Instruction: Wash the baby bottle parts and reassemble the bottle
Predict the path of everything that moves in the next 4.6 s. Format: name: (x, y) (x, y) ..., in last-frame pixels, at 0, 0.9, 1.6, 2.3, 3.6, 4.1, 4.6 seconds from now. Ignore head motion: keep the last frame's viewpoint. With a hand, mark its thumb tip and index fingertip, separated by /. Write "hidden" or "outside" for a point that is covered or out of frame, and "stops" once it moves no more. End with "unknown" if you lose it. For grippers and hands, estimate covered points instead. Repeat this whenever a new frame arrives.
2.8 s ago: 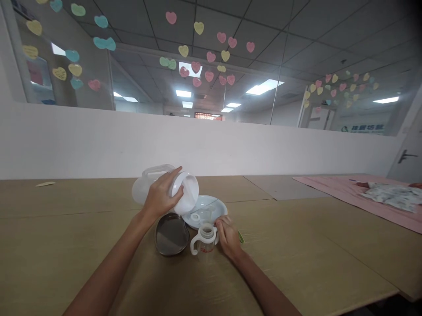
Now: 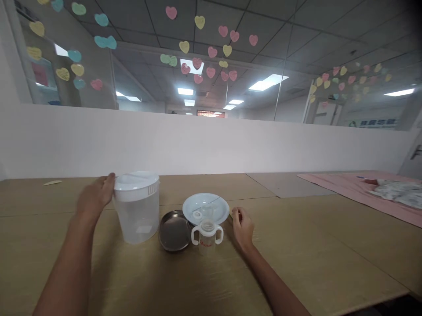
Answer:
yellow sponge brush with green handle: hidden hidden (230, 211) (228, 203) (220, 206) (225, 202) (224, 203)
weighted bottle straw: hidden hidden hidden (210, 201) (183, 202) (173, 229) hidden
left hand: (119, 171)/(117, 177) (215, 212)/(213, 217) (209, 215)/(208, 219) (208, 191)/(212, 190) (192, 189)/(190, 190) (189, 196)/(189, 193) (212, 218)/(207, 218)
right hand: (235, 211)/(232, 216) (234, 222)/(228, 221) (234, 221)/(229, 220) (234, 214)/(230, 206) (234, 216)/(224, 208) (233, 213)/(229, 204) (232, 214)/(228, 206)

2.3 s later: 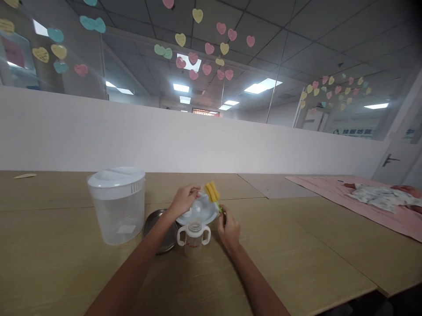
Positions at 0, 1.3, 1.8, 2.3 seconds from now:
weighted bottle straw: (198, 201) (171, 202) (158, 230) hidden
left hand: (198, 191)/(201, 190) (180, 188)/(178, 189) (177, 196)/(177, 193) (200, 218)/(195, 219)

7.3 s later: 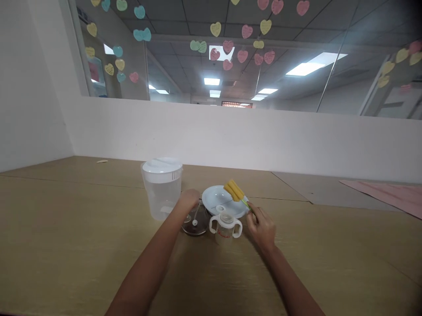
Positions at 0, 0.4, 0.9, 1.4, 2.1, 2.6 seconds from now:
white bottle collar ring: (220, 209) (224, 201) (230, 188) (232, 183) stops
left hand: (204, 201)/(203, 197) (224, 209)/(219, 211) (228, 184)/(229, 190) (233, 187)/(237, 178) (238, 196)/(232, 184) (241, 190)/(233, 181)

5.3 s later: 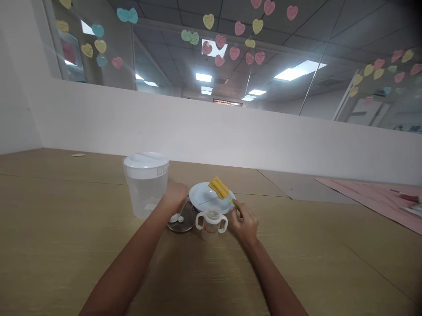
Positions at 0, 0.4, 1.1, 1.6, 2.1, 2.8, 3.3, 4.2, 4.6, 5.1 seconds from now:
yellow sponge brush with green handle: (230, 198) (231, 196) (243, 184) (230, 198) (229, 198) (228, 199) (238, 204) (237, 213) stops
baby bottle with white handles: (211, 225) (211, 225) (215, 195) (202, 182) (201, 183) (201, 183) (220, 190) (221, 227) stops
thin wire straw brush: hidden hidden hidden hidden hidden hidden hidden (211, 191) (211, 191) (218, 171)
right hand: (236, 209)/(232, 201) (238, 208)/(234, 200) (243, 204)/(245, 191) (243, 204)/(238, 211) (242, 203)/(241, 210) (245, 203)/(243, 208) (247, 209)/(245, 210) (247, 203)/(243, 202) (216, 195)/(212, 194) (214, 194)/(211, 195)

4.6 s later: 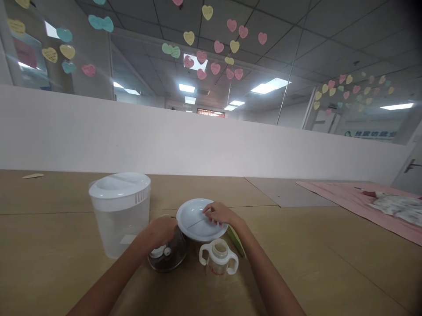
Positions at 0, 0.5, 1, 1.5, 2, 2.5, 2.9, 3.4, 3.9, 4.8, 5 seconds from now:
weighted bottle straw: (168, 248) (169, 245) (184, 220) (201, 193) (200, 194) (206, 187) (205, 191) (211, 204) (209, 197) (224, 198) (216, 199)
thin wire straw brush: (200, 221) (209, 196) (217, 175) (223, 164) (234, 164) (226, 164) (219, 169) (227, 193) (231, 191) (235, 188) (224, 189)
left hand: (174, 231)/(174, 236) (171, 227)/(174, 231) (176, 208)/(178, 208) (197, 194)/(201, 196) (197, 195)/(203, 196) (205, 192)/(207, 198) (203, 194)/(207, 197) (210, 203)/(215, 207) (209, 196)/(216, 197) (216, 199)/(222, 207) (212, 196)/(216, 208)
right hand: (209, 216)/(204, 215) (206, 214)/(203, 216) (216, 186)/(209, 176) (211, 180)/(208, 175) (214, 177)/(214, 175) (213, 178)/(212, 178) (209, 183)/(206, 183) (236, 167)/(227, 183) (210, 180)/(202, 192) (253, 164)/(243, 178) (240, 167)/(231, 181)

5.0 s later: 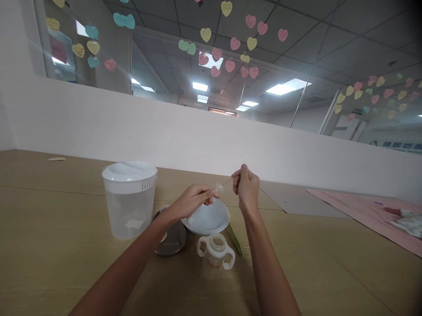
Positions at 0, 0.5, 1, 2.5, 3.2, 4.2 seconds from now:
weighted bottle straw: (216, 190) (212, 196) (214, 191) (211, 194) (207, 194) (218, 209)
white bottle collar ring: (163, 236) (163, 236) (163, 236) (163, 236) (163, 236) (162, 224)
thin wire straw brush: (226, 183) (209, 203) (221, 185) (252, 185) (204, 217) (204, 217)
left hand: (214, 190)/(217, 202) (216, 196)/(216, 208) (216, 192)/(214, 203) (212, 195)/(211, 206) (209, 191)/(203, 190) (164, 220)/(161, 217)
right hand: (245, 164)/(234, 178) (229, 166)/(218, 181) (230, 167)/(222, 184) (269, 173)/(259, 177) (206, 195)/(201, 193) (215, 199)/(212, 203)

